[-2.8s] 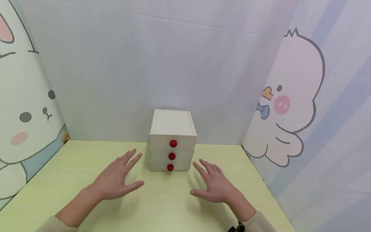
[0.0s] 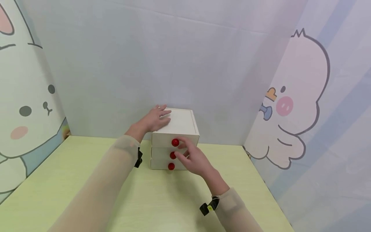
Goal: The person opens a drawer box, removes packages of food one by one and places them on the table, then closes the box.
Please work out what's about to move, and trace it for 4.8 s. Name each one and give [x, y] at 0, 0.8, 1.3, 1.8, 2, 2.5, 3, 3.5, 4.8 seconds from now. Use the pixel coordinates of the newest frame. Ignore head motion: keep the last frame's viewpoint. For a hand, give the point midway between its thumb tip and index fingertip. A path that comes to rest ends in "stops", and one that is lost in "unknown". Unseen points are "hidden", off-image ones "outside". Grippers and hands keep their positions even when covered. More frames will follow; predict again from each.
white top drawer with red knob: [175, 140] [175, 140] [175, 140] [175, 141] [175, 141] [175, 141] [175, 142] [175, 143] [175, 149]
right hand: [175, 147] [170, 145] [170, 145] [170, 145] [170, 145] [170, 146] [170, 147] [170, 149] [169, 156]

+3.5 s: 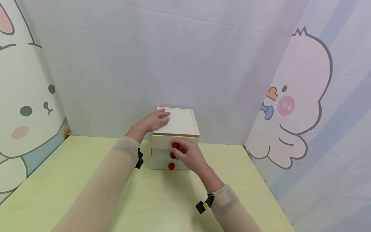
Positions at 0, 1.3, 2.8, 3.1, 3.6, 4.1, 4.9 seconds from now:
white top drawer with red knob: [175, 142] [175, 149] [176, 155] [175, 157] [176, 160] [176, 163] [176, 168]
right hand: [170, 149] [169, 156] [170, 164] [169, 166] [171, 169] [171, 172] [171, 178]

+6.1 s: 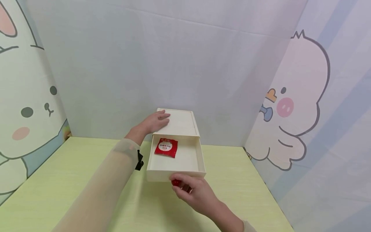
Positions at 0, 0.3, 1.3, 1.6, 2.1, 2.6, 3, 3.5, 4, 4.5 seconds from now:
red food packet: [166, 148] [166, 148] [166, 148] [166, 148] [166, 148] [166, 148] [158, 145] [159, 146] [164, 146] [166, 145]
right hand: [171, 188] [171, 190] [184, 177] [181, 153] [171, 143] [164, 151] [163, 155] [164, 158] [166, 157] [169, 153]

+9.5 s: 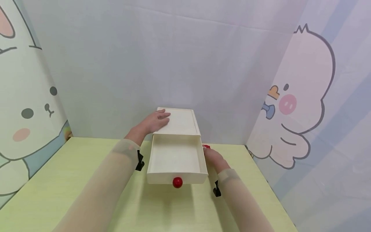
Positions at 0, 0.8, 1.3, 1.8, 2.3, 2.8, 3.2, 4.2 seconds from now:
right hand: [201, 153] [207, 152] [208, 151] [199, 154] [184, 174] [173, 191] [171, 192] [170, 189]

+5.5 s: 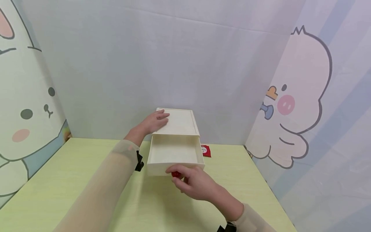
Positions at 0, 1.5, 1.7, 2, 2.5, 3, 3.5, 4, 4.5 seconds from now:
white top drawer with red knob: [176, 169] [175, 158] [175, 156] [175, 155] [176, 149] [175, 145] [175, 142] stops
right hand: [169, 180] [169, 168] [169, 166] [169, 164] [169, 157] [169, 152] [169, 150] stops

